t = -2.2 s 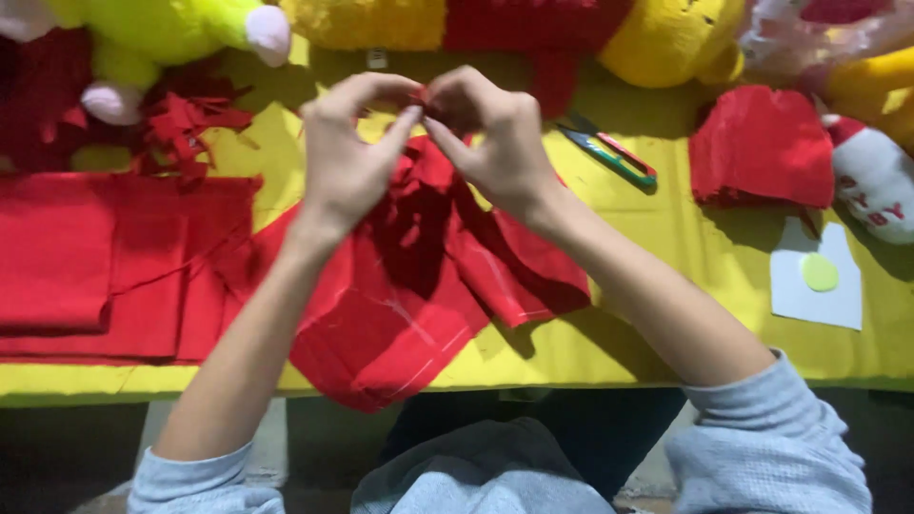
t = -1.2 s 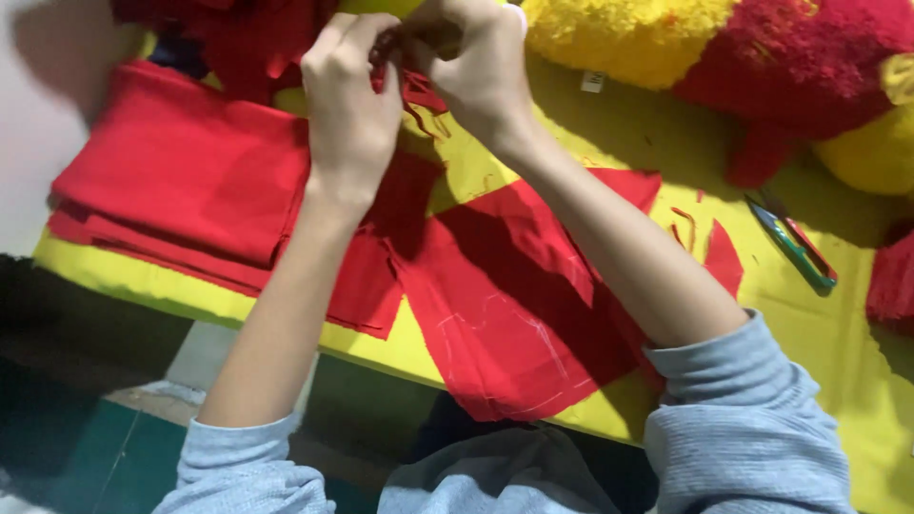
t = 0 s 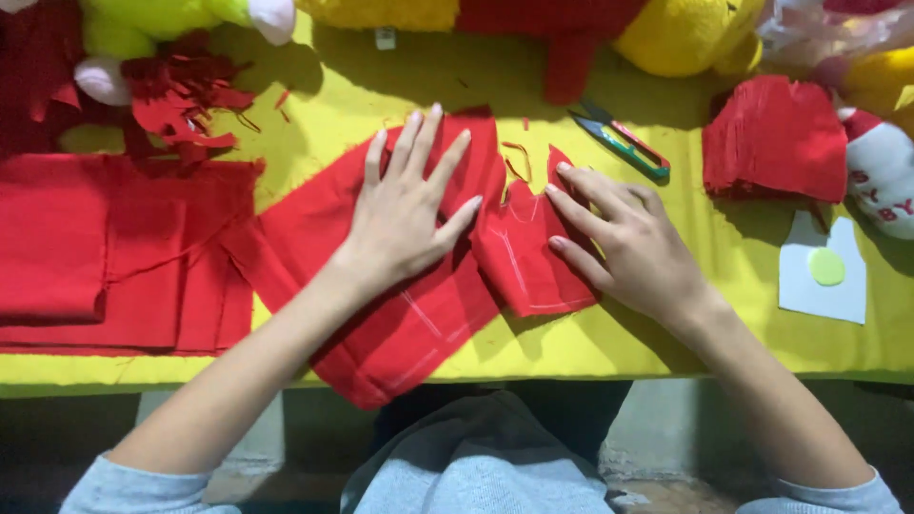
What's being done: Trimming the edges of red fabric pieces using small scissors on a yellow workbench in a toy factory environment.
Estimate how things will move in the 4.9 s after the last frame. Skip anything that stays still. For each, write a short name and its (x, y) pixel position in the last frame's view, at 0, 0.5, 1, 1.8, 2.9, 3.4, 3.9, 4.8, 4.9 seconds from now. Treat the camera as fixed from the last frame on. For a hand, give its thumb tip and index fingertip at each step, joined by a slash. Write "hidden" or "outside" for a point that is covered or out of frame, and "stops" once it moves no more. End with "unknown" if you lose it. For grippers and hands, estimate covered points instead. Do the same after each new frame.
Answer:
small green and red thread snips: (623, 143) (623, 143) (623, 143) (626, 140) (639, 159) (637, 167) (705, 137) (666, 155) (658, 156)
red fabric with chalk outlines: (414, 257) (413, 235) (429, 231) (417, 224) stops
left hand: (478, 202)/(466, 138) (503, 199)/(504, 141) (539, 223)/(531, 145) (573, 198)/(570, 181) (567, 162)/(577, 105) (573, 163)/(583, 128) (557, 139)/(560, 103) (560, 152)/(562, 118) (562, 151)/(563, 107)
right hand: (553, 242)/(545, 193) (607, 230)/(629, 195) (631, 211)/(641, 190) (629, 134)/(632, 121) (607, 157)/(611, 146) (601, 167)/(602, 160) (676, 122)/(669, 126) (639, 147)/(645, 157) (644, 138)/(624, 148)

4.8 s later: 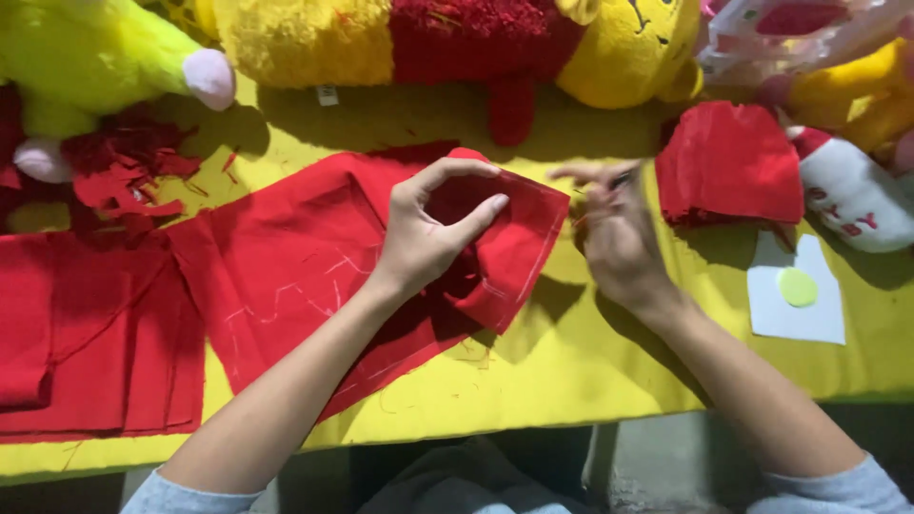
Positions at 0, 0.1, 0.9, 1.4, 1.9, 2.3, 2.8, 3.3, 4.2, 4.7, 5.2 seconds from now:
small green and red thread snips: (614, 190) (606, 192) (598, 177) (600, 179) (577, 186) (596, 196) (590, 196) (590, 191) (564, 207) (561, 202) (575, 190)
left hand: (501, 197)/(498, 165) (503, 197)/(497, 154) (479, 182)/(470, 157) (488, 182)/(500, 162) (505, 188)/(500, 159) (471, 167)/(468, 121) (493, 179)/(505, 154) (490, 184)/(496, 162) (491, 193)/(495, 157) (492, 195)/(498, 159) (490, 189)/(492, 180)
right hand: (584, 184)/(590, 194) (587, 176)/(570, 186) (596, 158)/(550, 171) (573, 167)/(550, 181) (549, 173)/(523, 184) (541, 198)/(542, 198) (545, 202)/(545, 209) (560, 196)/(543, 188) (569, 203)/(537, 188) (568, 201)/(537, 185) (584, 181)/(546, 195)

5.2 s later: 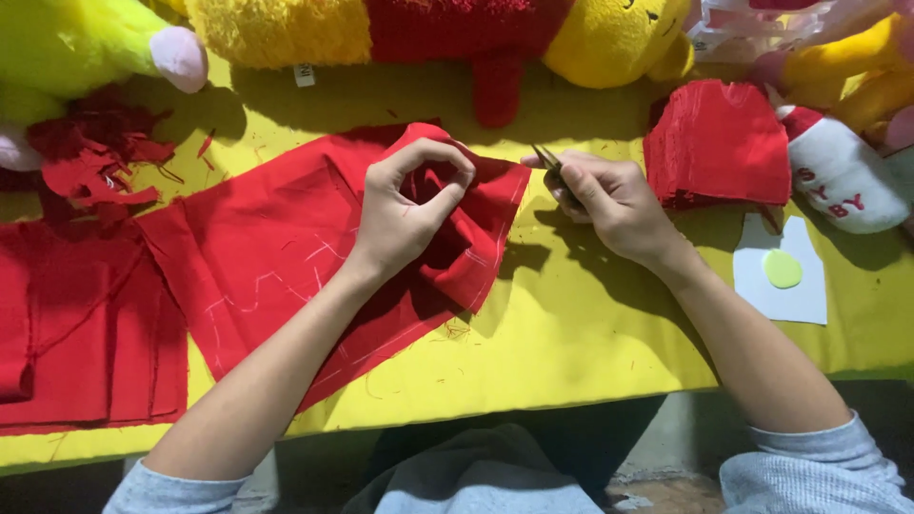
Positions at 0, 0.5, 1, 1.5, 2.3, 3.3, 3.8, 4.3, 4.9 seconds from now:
small green and red thread snips: (560, 174) (549, 194) (544, 190) (543, 197) (555, 177) (544, 191) (532, 199) (524, 208) (525, 218)
left hand: (472, 174)/(474, 165) (481, 180)/(476, 146) (483, 183)/(476, 144) (484, 191)/(481, 156) (478, 189)/(456, 143) (482, 187)/(483, 146) (494, 206)/(493, 151) (490, 216)/(495, 160) (498, 230)/(502, 166)
right hand: (568, 164)/(530, 179) (551, 182)/(549, 226) (553, 186)/(518, 172) (546, 196)/(518, 170) (566, 173)/(537, 163) (551, 183)/(528, 174) (544, 196)/(512, 189) (537, 204)/(510, 214) (537, 219)/(508, 212)

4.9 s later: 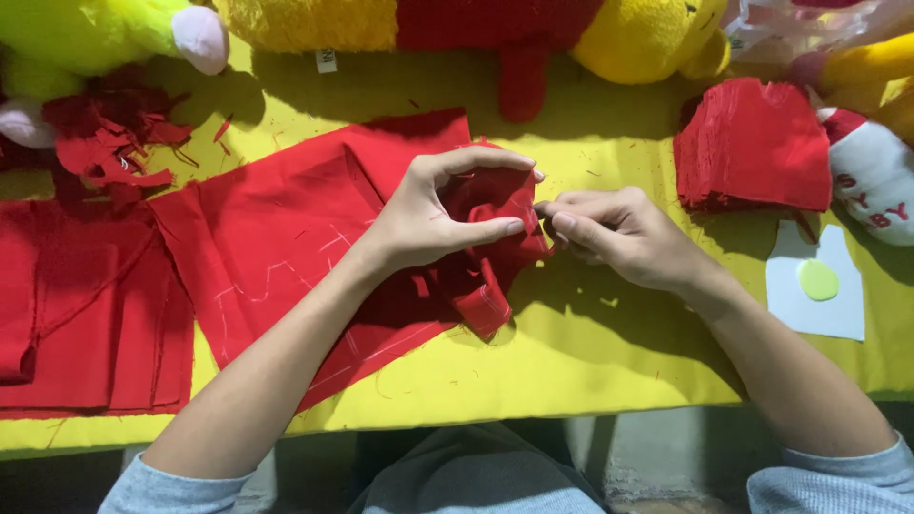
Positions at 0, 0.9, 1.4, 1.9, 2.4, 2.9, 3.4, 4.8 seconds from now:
left hand: (525, 229)/(532, 162) (523, 236)/(538, 168) (524, 244)/(540, 169) (525, 249)/(541, 170) (526, 249)/(540, 167) (526, 245)/(536, 161) (530, 238)/(536, 150) (542, 234)/(542, 146)
right hand: (563, 220)/(532, 213) (558, 221)/(549, 254) (558, 227)/(529, 223) (556, 226)/(527, 226) (552, 227)/(520, 225) (547, 225)/(520, 234) (549, 220)/(522, 216) (541, 214)/(518, 207)

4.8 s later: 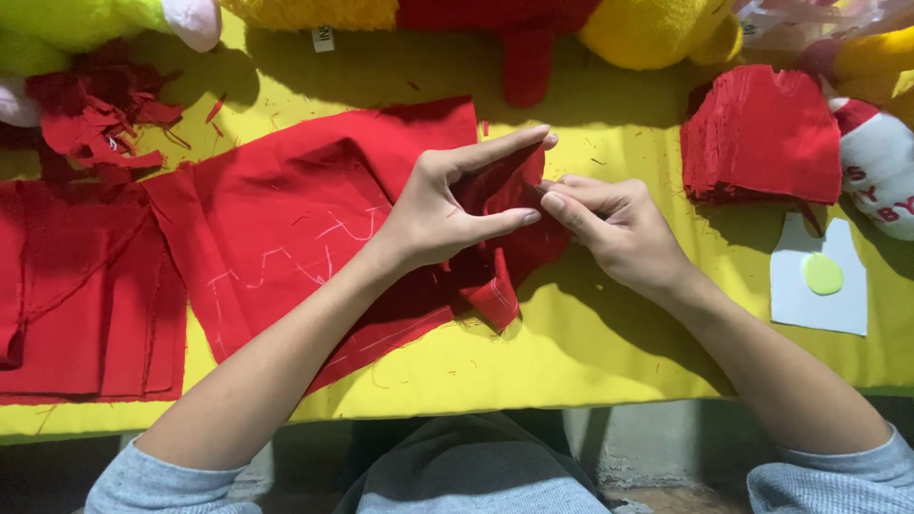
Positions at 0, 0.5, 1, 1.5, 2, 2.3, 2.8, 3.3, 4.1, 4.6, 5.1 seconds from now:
small green and red thread snips: (543, 194) (553, 179) (552, 185) stops
left hand: (543, 220)/(547, 127) (521, 178)/(522, 91) (524, 199)/(532, 139) (525, 202)/(532, 137) (526, 203)/(532, 132) (528, 203)/(531, 131) (530, 204)/(534, 123) (537, 205)/(538, 119) (543, 207)/(544, 125) stops
right hand: (543, 200)/(519, 192) (551, 182)/(524, 176) (556, 195)/(534, 207) (554, 194)/(540, 225) (545, 188)/(543, 235) (544, 192)/(556, 244) (546, 193)/(527, 222) (557, 195)/(541, 227) (559, 198)/(536, 212) (554, 199)/(530, 210) (552, 200)/(534, 221)

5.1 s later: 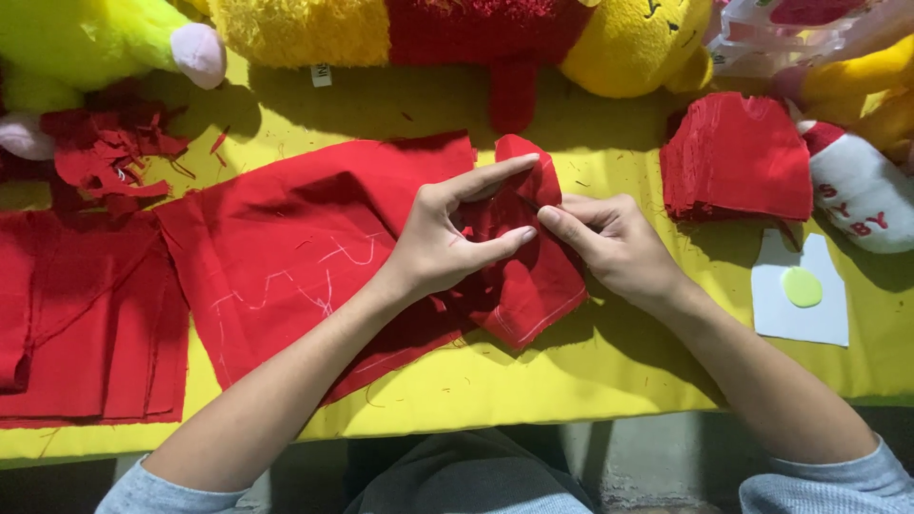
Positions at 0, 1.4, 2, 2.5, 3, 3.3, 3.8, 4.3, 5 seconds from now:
small green and red thread snips: (540, 213) (544, 211) (575, 178) (550, 177) (576, 141) (595, 156) (415, 71) (148, 93) (354, 93)
small red fabric offcut: hidden hidden (477, 144) (502, 181) (488, 154) (499, 149) (344, 98) hidden hidden
left hand: (530, 231)/(533, 150) (542, 247)/(546, 158) (481, 166)/(474, 118) (534, 202)/(533, 183) (513, 178)/(522, 152) (515, 188)/(523, 140) (352, 117)/(336, 89) (160, 201)/(121, 168) (303, 198)/(289, 186)
right hand: (540, 221)/(524, 242) (538, 220)/(528, 250) (557, 193)/(561, 146) (556, 180)/(556, 148) (573, 171)/(545, 164) (557, 184)/(555, 165) (360, 88)/(378, 87) (147, 123)/(159, 120) (333, 121)/(358, 133)

